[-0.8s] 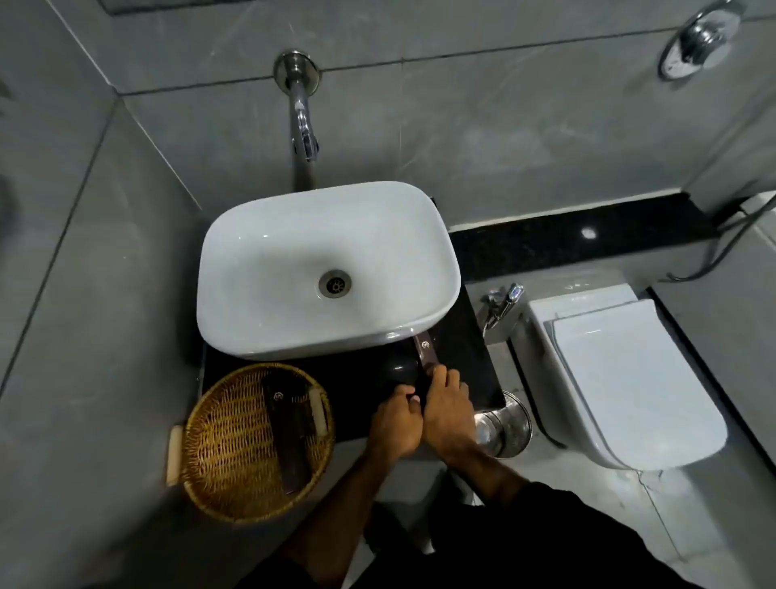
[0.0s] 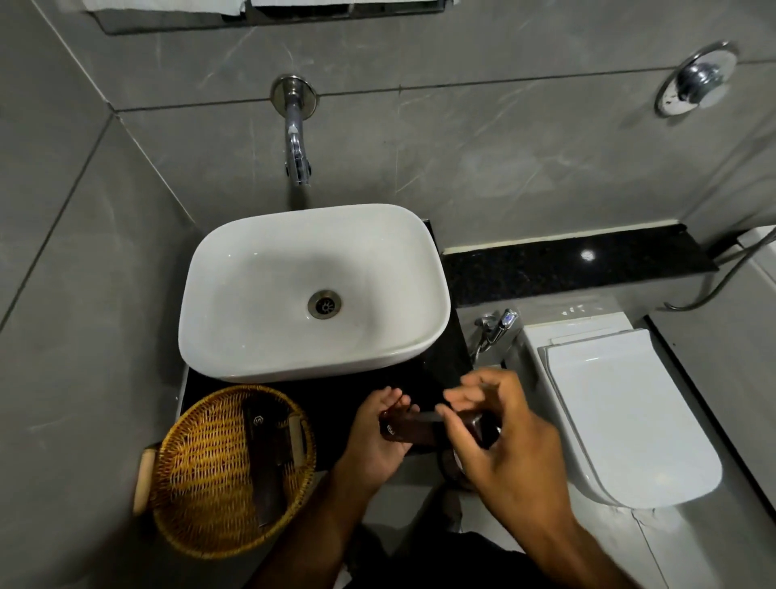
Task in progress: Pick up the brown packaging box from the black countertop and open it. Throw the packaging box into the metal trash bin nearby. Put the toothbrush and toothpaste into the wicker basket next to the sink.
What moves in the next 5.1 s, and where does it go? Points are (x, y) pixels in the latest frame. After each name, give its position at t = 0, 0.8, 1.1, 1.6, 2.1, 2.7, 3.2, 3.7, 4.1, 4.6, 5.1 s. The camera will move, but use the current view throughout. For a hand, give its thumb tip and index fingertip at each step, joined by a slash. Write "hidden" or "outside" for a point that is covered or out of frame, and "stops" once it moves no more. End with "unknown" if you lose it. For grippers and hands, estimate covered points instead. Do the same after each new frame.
brown packaging box: (439, 426) (491, 398) (630, 385) (544, 489) (525, 491) (496, 495) hidden hidden hidden hidden hidden
white toothbrush: hidden hidden (412, 452) (424, 475) (426, 513) (324, 507) (242, 502) (195, 449) (202, 443) (215, 453) (196, 444)
small toothpaste tube with red cap: hidden hidden (428, 437) (442, 460) (442, 486) (385, 476) (295, 453) (224, 452) (235, 442) (239, 453) (228, 447)
right hand: (437, 416)/(462, 387) (456, 400)/(458, 349) (686, 350)/(663, 334) (536, 463)/(526, 458) (507, 456)/(482, 463) (383, 486)/(368, 500) (286, 482)/(272, 503) (219, 470)/(225, 478) (225, 473)/(234, 460) (235, 489)/(241, 490) (238, 582)/(241, 582)

